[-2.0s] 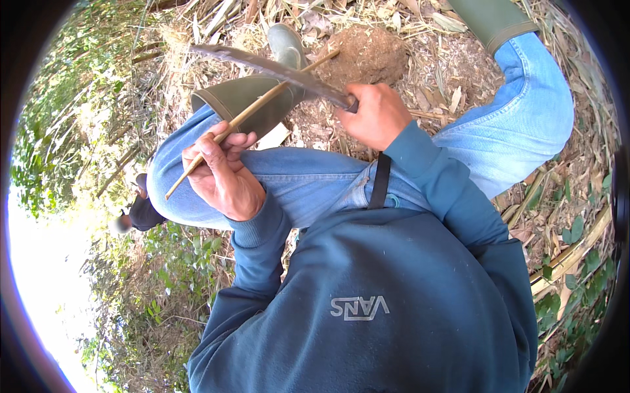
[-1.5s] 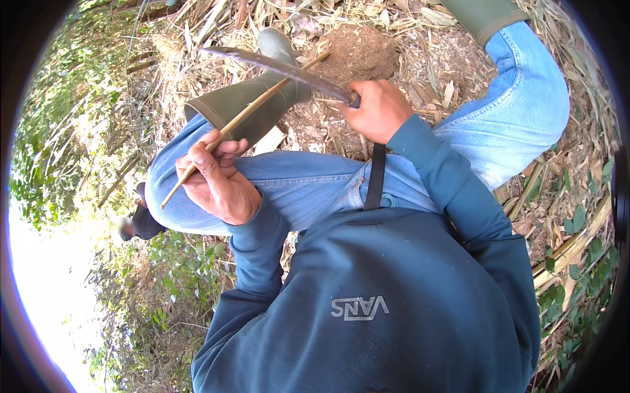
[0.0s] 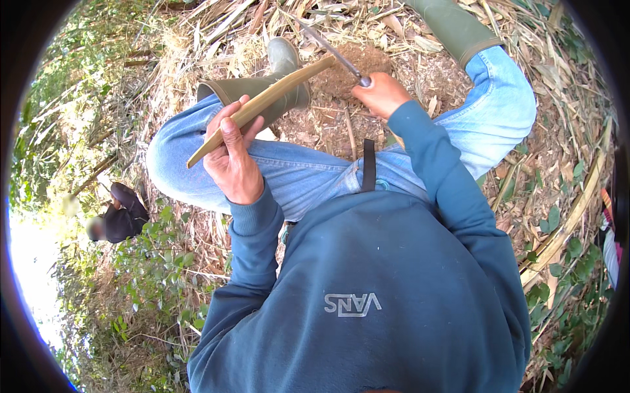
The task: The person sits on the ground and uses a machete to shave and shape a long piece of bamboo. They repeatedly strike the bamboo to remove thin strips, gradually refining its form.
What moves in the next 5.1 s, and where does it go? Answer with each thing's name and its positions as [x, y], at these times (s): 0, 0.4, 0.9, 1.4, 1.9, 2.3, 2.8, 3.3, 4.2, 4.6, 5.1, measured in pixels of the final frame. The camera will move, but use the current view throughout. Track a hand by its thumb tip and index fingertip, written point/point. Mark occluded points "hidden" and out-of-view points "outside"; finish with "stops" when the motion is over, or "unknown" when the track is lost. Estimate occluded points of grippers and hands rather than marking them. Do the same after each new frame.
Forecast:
flat tapered bamboo strip: [260, 102] [254, 103] [257, 110] [278, 100] [267, 103] [257, 102] [259, 97] [258, 102] [266, 112] [264, 124] [339, 96]
machete with wooden handle: [355, 72] [388, 68] [369, 84] [377, 83] [387, 79] [398, 83] stops
left hand: [221, 118]/[236, 103] [225, 115]/[237, 96] [249, 115]/[259, 99] [266, 110]/[266, 93] [256, 107]/[262, 90] [226, 109]/[243, 88] [220, 105]/[242, 86] [222, 103]/[247, 85] [222, 103]/[252, 83] [205, 109]/[239, 77] [336, 105]/[373, 86]
right hand: [355, 92]/[365, 98] [379, 89]/[389, 99] [367, 103]/[380, 114] [370, 98]/[383, 111] [383, 91]/[390, 95] [399, 92]/[412, 95] [395, 92]/[412, 90] [401, 91]/[412, 93] [400, 91]/[417, 91] [402, 89]/[415, 90] [400, 89]/[412, 89]

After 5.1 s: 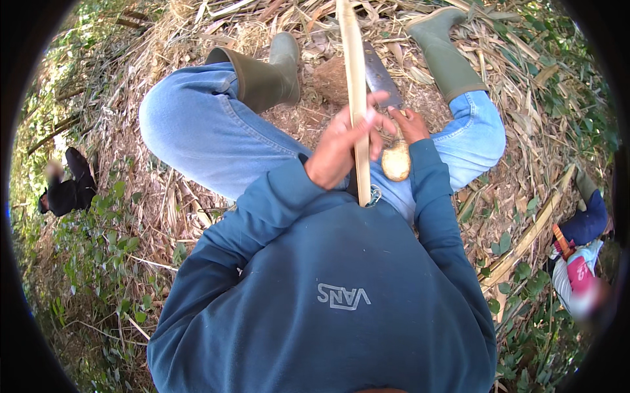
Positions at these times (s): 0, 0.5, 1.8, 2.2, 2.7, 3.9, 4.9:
flat tapered bamboo strip: [357, 96] [356, 80] [332, 96] [338, 94] [328, 90] [332, 91] [325, 96]
machete with wooden handle: [389, 99] [424, 83] [350, 87] [398, 59] [341, 131] [347, 133] [354, 100]
left hand: [358, 102]/[385, 97] [348, 98]/[373, 103] [328, 115]/[335, 114] [334, 121]/[339, 120] [330, 118]/[340, 118] [331, 121]/[336, 113] [330, 112]/[336, 109]
right hand: [389, 108]/[396, 111] [416, 107]/[423, 105] [360, 116]/[367, 106] [399, 87]/[406, 82] [363, 160]/[371, 146] [367, 162]/[374, 148] [367, 126]/[371, 117]

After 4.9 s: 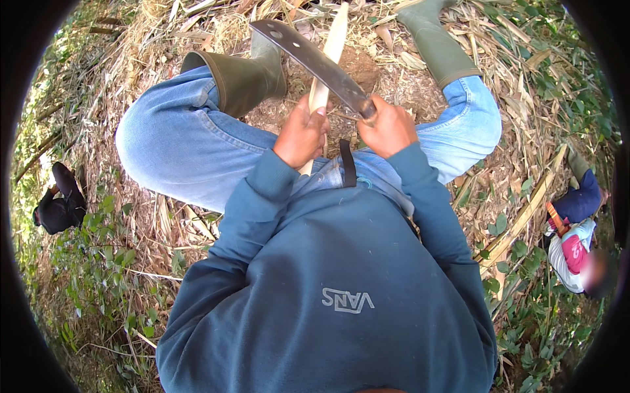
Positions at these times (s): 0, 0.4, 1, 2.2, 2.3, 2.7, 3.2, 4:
flat tapered bamboo strip: [319, 90] [317, 87] [312, 87] [330, 95] [332, 91] [324, 91] [320, 106] [329, 99]
machete with wooden handle: [349, 92] [351, 88] [337, 85] [379, 66] [396, 52] [335, 128] [351, 110] [393, 62]
left hand: [325, 108]/[330, 103] [321, 108]/[327, 102] [319, 111]/[324, 106] [329, 121]/[336, 114] [329, 118]/[337, 110] stops
right hand: [364, 120]/[368, 109] [363, 117]/[368, 108] [353, 113]/[362, 105] [375, 89]/[384, 84] [386, 74]/[393, 71] [364, 156]/[372, 142] [366, 136]/[377, 128] [385, 84]/[394, 83]

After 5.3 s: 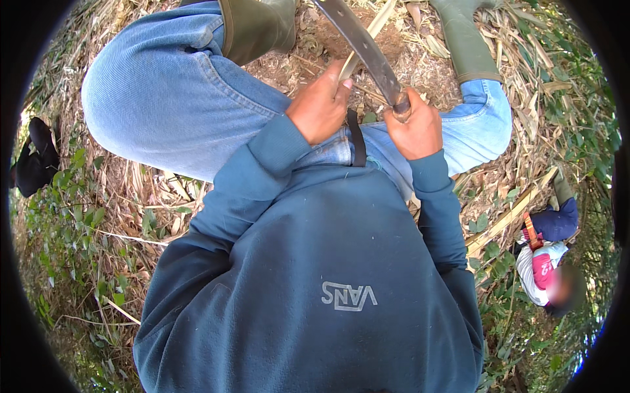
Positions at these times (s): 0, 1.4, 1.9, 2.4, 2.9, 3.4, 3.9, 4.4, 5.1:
flat tapered bamboo strip: [349, 67] [337, 50] [342, 55] [349, 37] [340, 67] [358, 34] [357, 28] [356, 32] [327, 43]
machete with wooden handle: [385, 79] [378, 64] [399, 41] [360, 80] [371, 82] [369, 84] [371, 80] [375, 77] [358, 45]
left hand: [348, 82]/[347, 66] [339, 60]/[345, 73] [345, 69]/[351, 82] [343, 70]/[349, 82] [348, 75]/[352, 87] [347, 75]/[350, 88] [346, 68]/[355, 80] [348, 69]/[352, 87] [334, 58]/[338, 72]
right hand: [391, 106]/[400, 99] [381, 93]/[393, 90] [392, 69]/[403, 67] [375, 113]/[386, 108] [380, 110]/[392, 103] [376, 116]/[387, 105] [376, 112]/[388, 105] [385, 102]/[394, 102] [375, 70]/[383, 66]

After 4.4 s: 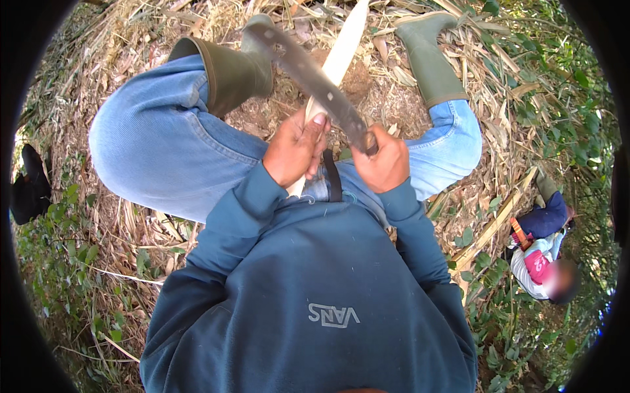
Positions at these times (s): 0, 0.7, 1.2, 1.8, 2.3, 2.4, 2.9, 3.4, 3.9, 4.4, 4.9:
flat tapered bamboo strip: [327, 79] [302, 92] [312, 92] [333, 77] [328, 74] [325, 72] [326, 69] [324, 69] [325, 73] stops
machete with wooden handle: [346, 118] [330, 90] [348, 86] [391, 85] [368, 78] [365, 83] [341, 81] [341, 87] [338, 85] stops
left hand: [321, 114]/[327, 130] [309, 105]/[313, 117] [314, 114]/[317, 127] [320, 109]/[329, 125] [312, 102]/[326, 118] [310, 101]/[322, 117] [310, 103]/[319, 119] [317, 108]/[318, 117] [320, 111]/[313, 119] stops
right hand: [357, 140]/[366, 139] [346, 111]/[353, 106] [358, 110]/[365, 107] [377, 99]/[383, 105] [354, 93]/[360, 98] [352, 91]/[358, 96] [339, 96]/[344, 101] [337, 98]/[343, 99] [335, 97]/[341, 98] stops

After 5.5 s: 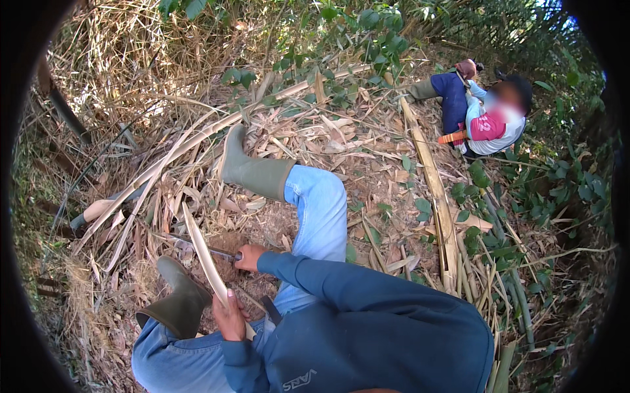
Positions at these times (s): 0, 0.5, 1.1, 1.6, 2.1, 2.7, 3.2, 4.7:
flat tapered bamboo strip: [210, 271] [212, 272] [213, 273] [199, 265] [161, 281] [133, 330] [152, 298] [213, 260]
machete with wooden handle: [228, 255] [229, 256] [229, 255] [238, 247] [236, 249] [217, 255] [221, 256] [253, 254]
right hand: [236, 265]/[242, 259] [236, 264]/[242, 260] [237, 265]/[242, 260] [240, 260]/[248, 255] [240, 263]/[245, 258] [227, 266]/[229, 260] [231, 269]/[233, 259] [276, 264]/[275, 251]

